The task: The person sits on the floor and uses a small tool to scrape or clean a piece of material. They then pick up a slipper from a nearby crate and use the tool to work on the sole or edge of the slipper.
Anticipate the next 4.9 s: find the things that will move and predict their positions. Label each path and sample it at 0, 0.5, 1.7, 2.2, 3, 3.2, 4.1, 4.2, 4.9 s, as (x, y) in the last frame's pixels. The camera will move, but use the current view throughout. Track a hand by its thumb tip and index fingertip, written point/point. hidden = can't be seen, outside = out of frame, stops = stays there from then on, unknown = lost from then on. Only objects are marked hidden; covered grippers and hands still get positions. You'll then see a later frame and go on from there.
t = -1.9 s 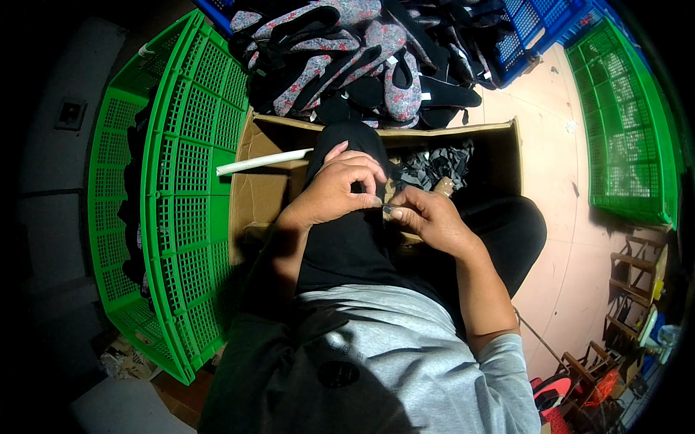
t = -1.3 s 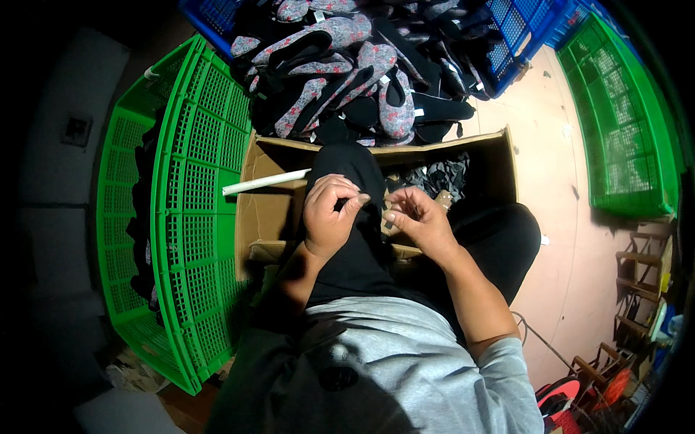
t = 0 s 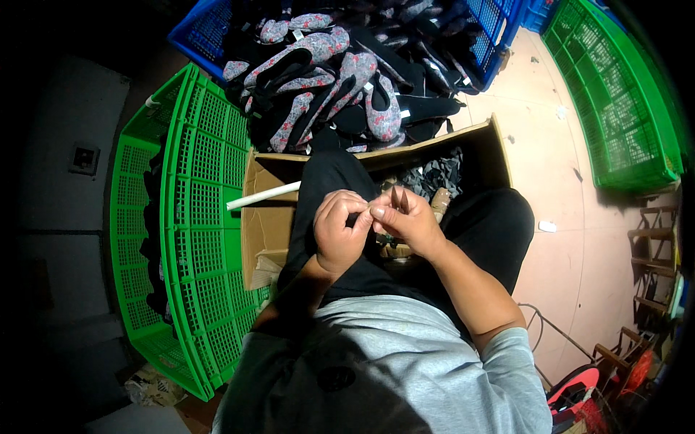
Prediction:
small metal thread snips: (399, 202) (397, 198) (398, 199) (398, 200) (402, 196) (403, 197) (379, 201) (379, 200) (315, 248)
grey floral slipper upper: (295, 54) (295, 54) (295, 54) (295, 54) (295, 54) (295, 54) (281, 80) (275, 77) (363, 187)
left hand: (374, 206)/(363, 208) (370, 206)/(364, 208) (368, 203)/(357, 208) (370, 205)/(361, 209) (375, 199)/(362, 197) (358, 163)/(348, 144) (237, 93)/(239, 86) (228, 76)/(226, 65) (371, 150)/(382, 147)
right hand: (378, 208)/(376, 212) (380, 200)/(378, 215) (377, 206)/(370, 210) (377, 205)/(370, 209) (386, 193)/(381, 207) (388, 190)/(380, 201) (359, 204)/(354, 207) (361, 203)/(354, 206) (303, 255)/(315, 207)

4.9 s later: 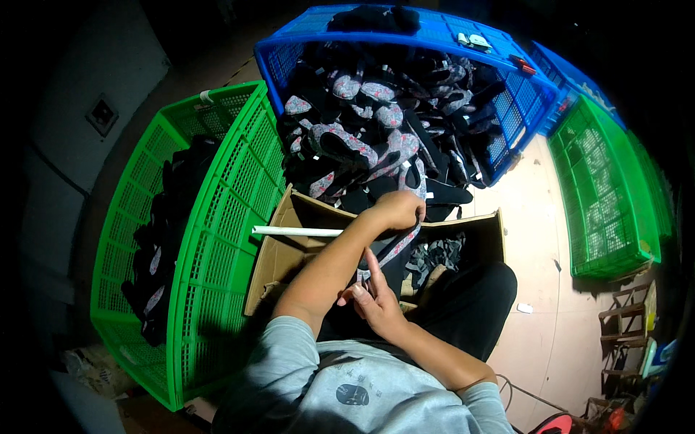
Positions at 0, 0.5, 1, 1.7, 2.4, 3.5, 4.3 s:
small metal thread snips: (364, 284) (371, 285) (409, 302) (426, 275) (428, 270) (426, 283) (418, 278)
grey floral slipper upper: (393, 247) (394, 248) (361, 273) (368, 296) (382, 294) (379, 300) (379, 301)
left hand: (412, 218)/(420, 218) (409, 218)/(419, 220) (405, 239)/(414, 241) (409, 261)/(413, 257) (411, 258)/(412, 261) (415, 262)/(414, 266) (417, 262)/(416, 265)
right hand: (356, 288)/(369, 252) (365, 287)/(369, 259) (401, 296)/(391, 297) (421, 268)/(414, 271) (428, 269)/(428, 282) (431, 282)/(426, 287) (420, 280)/(421, 284)

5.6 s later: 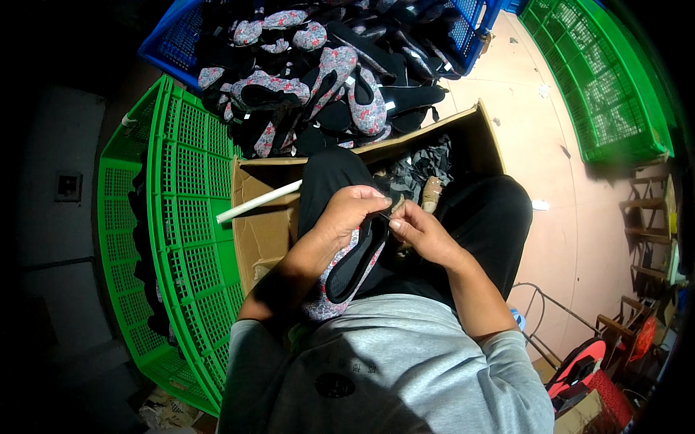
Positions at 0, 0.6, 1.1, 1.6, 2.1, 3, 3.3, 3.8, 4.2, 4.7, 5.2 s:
left hand: (387, 201)/(387, 204) (388, 202)/(388, 204) (387, 202)/(389, 205) (389, 202)/(389, 205) (387, 197)/(388, 199) (371, 229)/(376, 214) (373, 227)/(375, 217) stops

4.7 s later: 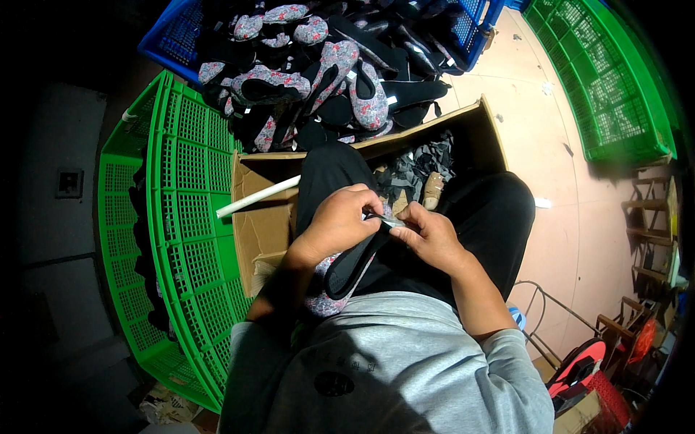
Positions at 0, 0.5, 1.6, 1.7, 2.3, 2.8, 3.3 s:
left hand: (376, 219)/(376, 212) (376, 221)/(377, 211) (365, 211)/(365, 206) (365, 209)/(363, 206) (360, 222)/(357, 219) (363, 229)/(361, 228) (363, 229)/(360, 228)
right hand: (395, 232)/(406, 221) (394, 230)/(403, 225) (405, 218)/(400, 221) (405, 218)/(400, 220) (394, 234)/(394, 236) (390, 232)/(392, 232) (384, 230)/(387, 231)

